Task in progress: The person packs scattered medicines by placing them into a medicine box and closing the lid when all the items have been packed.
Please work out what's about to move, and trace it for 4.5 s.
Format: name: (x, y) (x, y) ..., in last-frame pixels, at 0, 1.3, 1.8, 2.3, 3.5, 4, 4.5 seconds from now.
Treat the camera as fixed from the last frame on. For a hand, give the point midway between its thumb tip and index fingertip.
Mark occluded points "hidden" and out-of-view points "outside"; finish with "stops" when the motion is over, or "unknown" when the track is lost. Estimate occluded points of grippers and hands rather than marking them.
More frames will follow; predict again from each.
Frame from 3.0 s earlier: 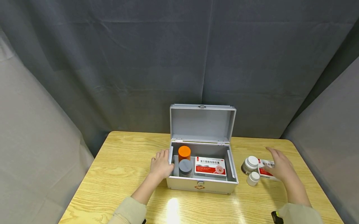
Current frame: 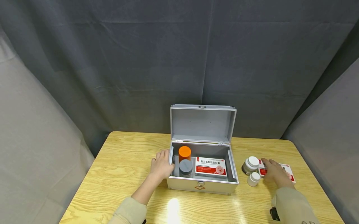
red and white medicine carton: (277, 170) (279, 171) (281, 172) (284, 170) (275, 153) (262, 148) (250, 148)
right hand: (267, 167) (268, 168) (271, 167) (275, 164) (266, 149) (254, 146) (243, 145)

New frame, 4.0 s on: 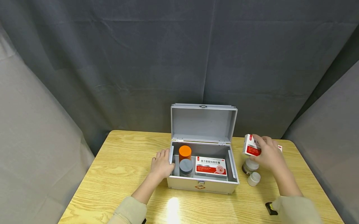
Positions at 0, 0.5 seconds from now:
red and white medicine carton: (263, 147) (251, 147)
right hand: (255, 145) (244, 145)

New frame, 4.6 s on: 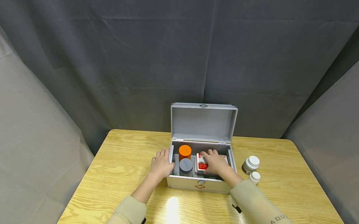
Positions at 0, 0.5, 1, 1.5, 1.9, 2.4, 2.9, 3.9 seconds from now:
right hand: (207, 162) (207, 162) (207, 161) (206, 161) (206, 161) (206, 160) (208, 156) (230, 146)

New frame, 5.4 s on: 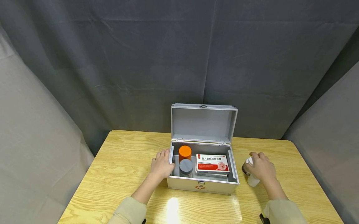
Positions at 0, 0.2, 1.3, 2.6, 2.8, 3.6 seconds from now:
dark medicine bottle with white cap: (250, 166) (250, 165) (250, 166) (250, 156) (249, 154) (236, 153)
right hand: (252, 158) (252, 158) (253, 158) (255, 147) (254, 146) (239, 146)

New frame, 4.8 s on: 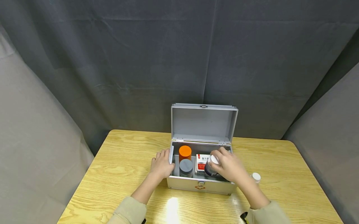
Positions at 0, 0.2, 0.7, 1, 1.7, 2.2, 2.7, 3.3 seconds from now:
dark medicine bottle with white cap: (213, 166) (211, 167) (209, 169) (208, 170) (206, 171) (205, 173) stops
right hand: (214, 158) (212, 160) (211, 162) (210, 163) (208, 166) (206, 170) (205, 173) (206, 173)

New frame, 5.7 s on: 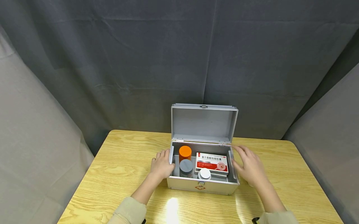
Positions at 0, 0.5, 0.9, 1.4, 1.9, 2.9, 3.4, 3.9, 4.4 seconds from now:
small white pill bottle: (254, 180) (254, 180) (254, 180) (254, 180) (254, 179) (254, 179) (254, 179) (255, 176) (255, 169)
right hand: (236, 152) (247, 157) (254, 161) (256, 169) (256, 172) (256, 174) (256, 174) (257, 170) (256, 164)

